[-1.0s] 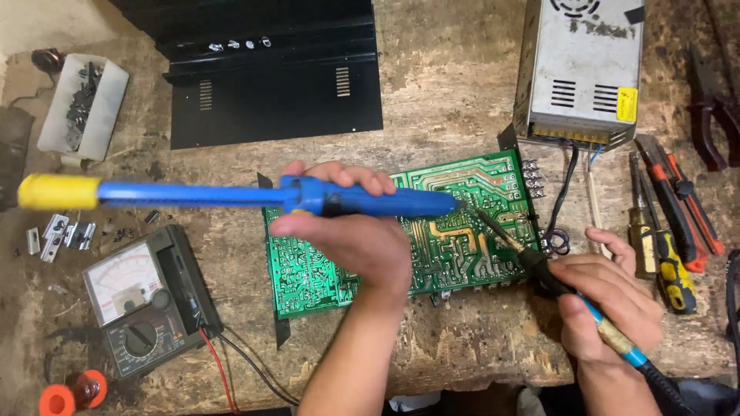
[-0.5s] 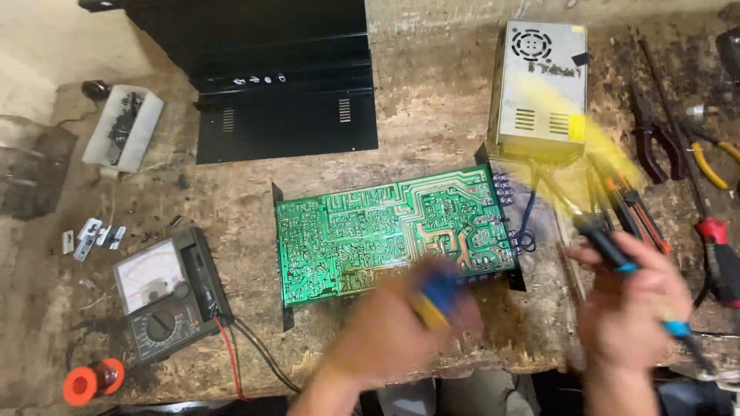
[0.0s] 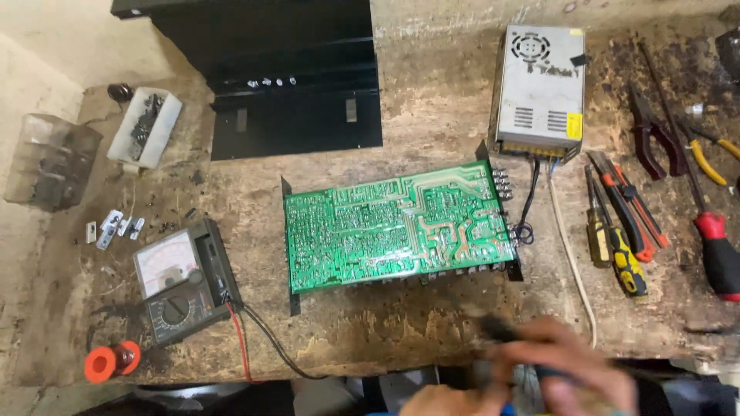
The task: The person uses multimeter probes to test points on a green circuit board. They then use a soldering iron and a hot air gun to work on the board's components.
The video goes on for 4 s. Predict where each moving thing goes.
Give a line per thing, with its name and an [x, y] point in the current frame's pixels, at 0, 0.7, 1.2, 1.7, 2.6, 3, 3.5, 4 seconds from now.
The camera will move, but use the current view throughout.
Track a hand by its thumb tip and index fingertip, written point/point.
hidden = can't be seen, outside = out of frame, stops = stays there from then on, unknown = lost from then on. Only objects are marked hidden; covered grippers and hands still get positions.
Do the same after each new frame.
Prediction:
blue and yellow desoldering pump: [488, 395] [291, 157] [328, 140] [342, 142] [339, 146] [339, 146] [342, 146] [355, 147]
soldering iron with black and blue handle: [538, 358] [512, 260] [499, 250] [497, 256] stops
left hand: outside/[493, 398] [275, 177]/[293, 130] [326, 163]/[334, 123] [344, 164]/[348, 124] [341, 169]/[348, 127] [341, 171]/[348, 128] [344, 169]/[348, 128] [364, 169]/[362, 129]
right hand: [595, 393]/[555, 349] [512, 259]/[507, 243] [499, 253]/[496, 242] [494, 260]/[495, 247] [487, 263]/[488, 257] stops

